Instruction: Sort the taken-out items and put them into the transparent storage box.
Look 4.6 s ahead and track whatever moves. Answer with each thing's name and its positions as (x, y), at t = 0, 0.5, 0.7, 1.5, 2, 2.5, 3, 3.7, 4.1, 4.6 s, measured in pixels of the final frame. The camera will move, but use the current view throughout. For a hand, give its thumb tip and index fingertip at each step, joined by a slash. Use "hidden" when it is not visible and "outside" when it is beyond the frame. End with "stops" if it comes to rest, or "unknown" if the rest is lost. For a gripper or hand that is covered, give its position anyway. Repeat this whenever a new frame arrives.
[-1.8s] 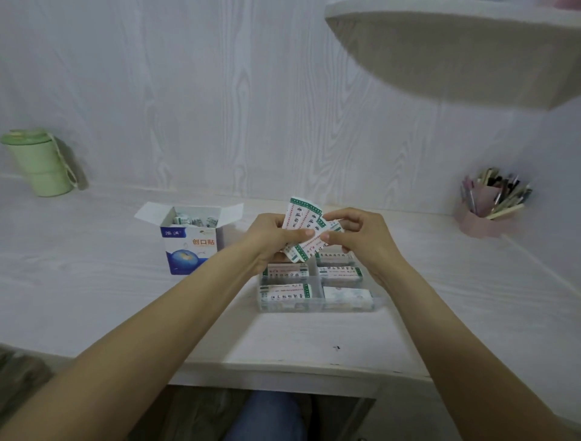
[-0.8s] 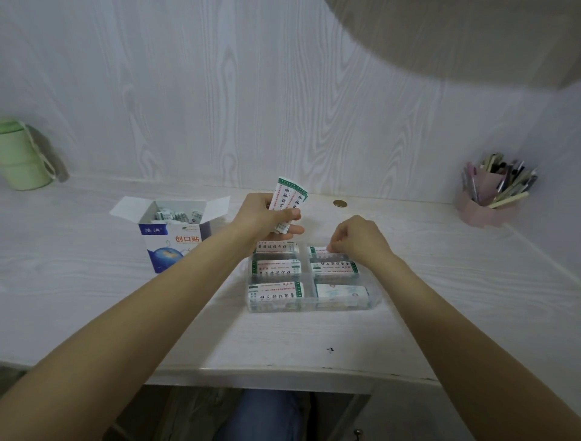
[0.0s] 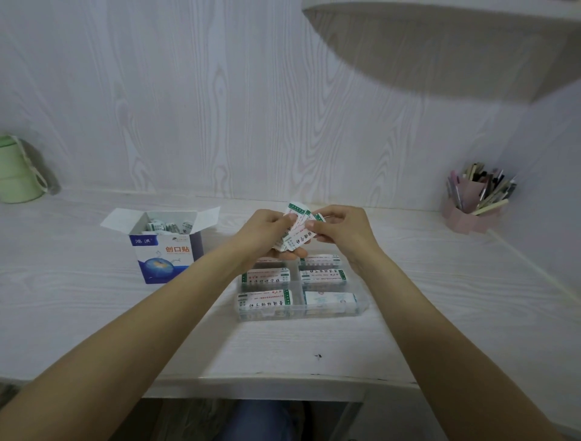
bunch of wrapped bandages: (293, 219) (288, 213) (289, 215) (279, 213) (284, 212) (282, 214) (282, 209) (284, 212) (276, 213) (276, 213)
green and white wrapped bandage: (302, 233) (306, 235) (310, 243) (322, 234) (316, 256) (318, 259) (318, 259) (318, 259) hidden hidden
green and white wrapped bandage: hidden hidden hidden hidden hidden hidden (292, 235) (309, 230) (320, 250) (312, 257)
left hand: (295, 215)/(304, 229) (301, 224)/(298, 215) (304, 228)/(301, 220) (291, 223)/(286, 214) (294, 223)/(291, 214) (297, 227)/(293, 217) (294, 217)/(294, 212) (294, 217)/(290, 210) (287, 218)/(281, 210) (286, 219)/(280, 212)
right hand: (306, 224)/(309, 219) (308, 224)/(311, 216) (307, 227)/(310, 219) (337, 231)/(335, 220) (325, 244)/(326, 240) (314, 214)/(311, 218) (301, 225)/(304, 210) (320, 224)/(322, 215) (332, 240)/(328, 233) (319, 251)/(323, 250)

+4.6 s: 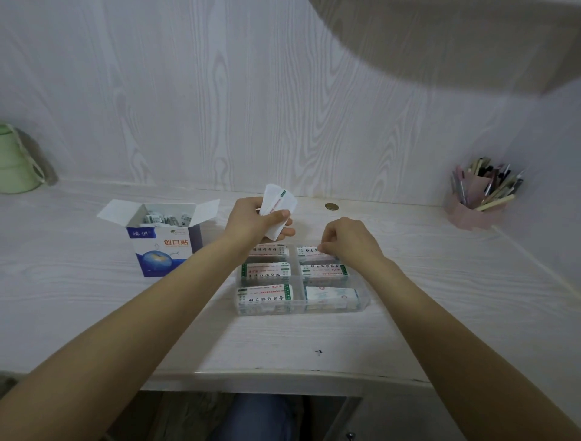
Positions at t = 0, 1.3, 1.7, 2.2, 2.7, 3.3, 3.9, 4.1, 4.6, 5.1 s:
bunch of wrapped bandages: (277, 206) (283, 211) (293, 210) (296, 213) (280, 213) (259, 212) (233, 225) stops
green and white wrapped bandage: hidden (318, 244) (321, 267) stops
green and white wrapped bandage: hidden (292, 217) (302, 218) (308, 229) (299, 236) (286, 237) (264, 263) (264, 264) (261, 270) (258, 270)
green and white wrapped bandage: hidden hidden hidden hidden hidden (266, 222) (236, 235) stops
left hand: (287, 213)/(281, 205) (288, 216)/(290, 209) (298, 215)/(300, 211) (309, 229)/(309, 218) (294, 230)/(291, 213) (271, 226)/(268, 213) (236, 239)/(237, 228) (232, 241)/(231, 231) (236, 239)/(235, 227) (237, 238)/(236, 228)
right hand: (320, 246)/(324, 245) (331, 243)/(336, 243) (328, 264)/(324, 259) (316, 225)/(316, 213) (307, 229)/(310, 219) (298, 228)/(302, 223) (276, 249)/(279, 250) (271, 252)/(278, 252) (265, 264)/(266, 265) (259, 268)/(260, 267)

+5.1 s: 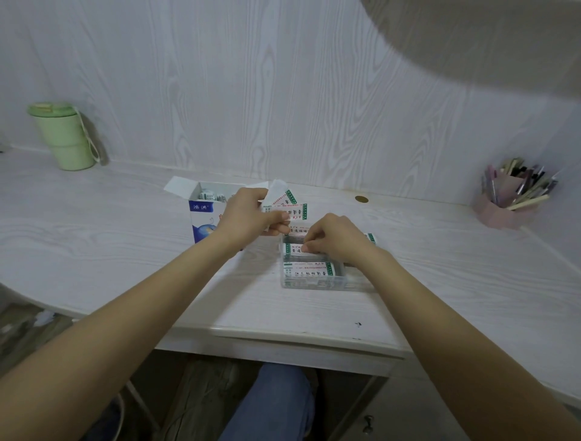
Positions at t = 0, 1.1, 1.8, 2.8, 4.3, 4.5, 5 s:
bunch of wrapped bandages: (282, 203) (277, 196) (287, 186) (294, 203) (286, 200) (295, 207) (301, 229)
green and white wrapped bandage: (285, 212) (301, 217) (307, 228) (302, 233) stops
left hand: (286, 216)/(286, 207) (288, 209)/(291, 205) (283, 190)/(286, 201) (285, 208)/(287, 219) (294, 208)/(292, 212) (300, 221)/(303, 222) (295, 236)/(305, 225)
right hand: (302, 247)/(302, 247) (316, 216)/(317, 208) (317, 224)/(314, 221) (309, 232)/(307, 232) (303, 228)/(307, 214) (302, 206)/(301, 193) (317, 228)/(314, 224)

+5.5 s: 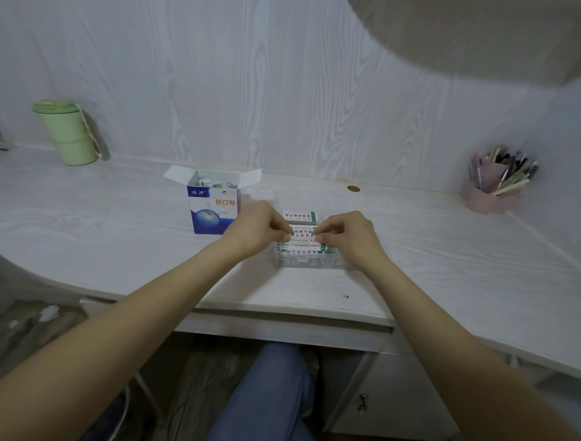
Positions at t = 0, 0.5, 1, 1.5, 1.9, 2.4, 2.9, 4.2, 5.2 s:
second bunch of wrapped bandages: hidden hidden hidden hidden hidden hidden hidden (215, 176) (283, 169)
left hand: (289, 235)/(292, 228) (288, 244)/(289, 238) (284, 228)/(281, 227) (285, 240)/(285, 237) (240, 182)/(243, 174) (205, 204)/(210, 172) (204, 218)/(200, 169) (207, 208)/(208, 161) (291, 178)/(284, 192)
right hand: (316, 237)/(313, 234) (311, 245)/(311, 244) (308, 244)/(317, 247) (305, 248)/(315, 249) (276, 193)/(280, 201) (232, 179)/(238, 169) (208, 186)/(207, 184) (225, 152)/(229, 157) (300, 152)/(297, 157)

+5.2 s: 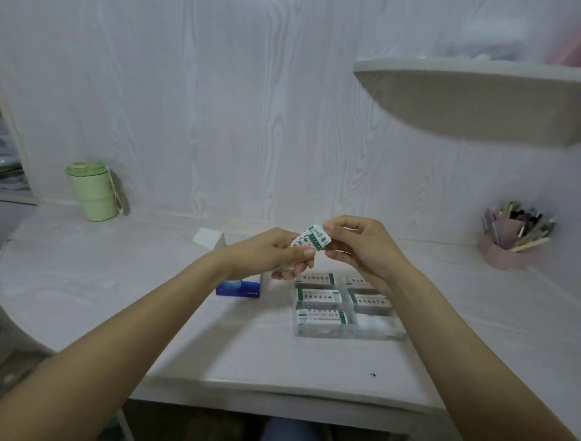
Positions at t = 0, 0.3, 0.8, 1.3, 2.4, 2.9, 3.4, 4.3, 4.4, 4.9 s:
second bunch of wrapped bandages: (307, 243) (339, 280) (342, 292) (341, 277) (339, 253) (343, 256) (346, 251) (350, 254) (350, 252) (343, 244)
green and white wrapped bandage: hidden hidden (372, 293) (382, 280) (364, 281) (372, 285) stops
left hand: (315, 251)/(309, 267) (345, 289)/(337, 305) (355, 295)/(359, 313) (350, 280)/(350, 298) (345, 253)/(346, 266) (352, 260)/(351, 268) (356, 255)/(358, 262) (367, 259)/(363, 267) (365, 257)/(361, 267) (358, 254)/(354, 255)
right hand: (323, 226)/(320, 231) (347, 271)/(348, 268) (377, 277)/(376, 279) (395, 267)/(393, 267) (373, 273)/(369, 273) (367, 247)/(362, 253) (363, 266)/(368, 253) (363, 268)/(367, 258) (364, 265)/(369, 258) (373, 260)/(370, 248)

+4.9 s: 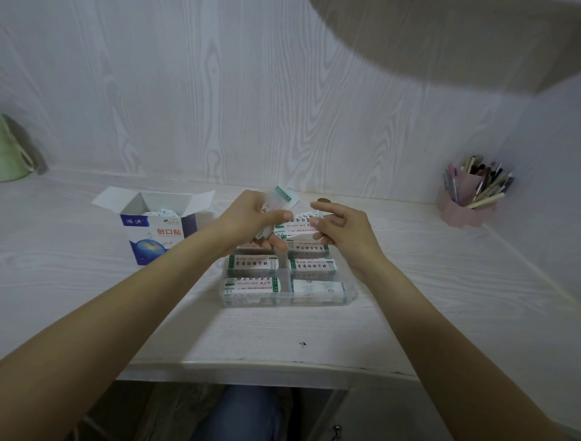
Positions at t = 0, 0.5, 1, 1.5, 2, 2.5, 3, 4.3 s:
second bunch of wrapped bandages: (278, 204) (266, 201) (290, 210) (290, 199) (286, 213) (284, 218) (280, 222) (292, 237)
green and white wrapped bandage: (300, 225) (311, 239) (306, 245) (312, 246) (312, 246) (312, 246) (312, 246) hidden
white wrapped bandage: hidden hidden hidden hidden (300, 224) (322, 237) (316, 289) (319, 295)
left hand: (293, 215)/(291, 215) (278, 205)/(275, 207) (296, 220)/(288, 223) (302, 207)/(298, 210) (301, 220)/(308, 232) (293, 218)/(297, 230) (290, 220)/(296, 231) (299, 250)/(305, 241)
right hand: (312, 220)/(311, 207) (322, 231)/(319, 229) (318, 240)/(319, 240) (312, 219)/(311, 211) (320, 214)/(313, 214) (342, 225)/(342, 228) (323, 278)/(320, 276) (308, 248)/(314, 241)

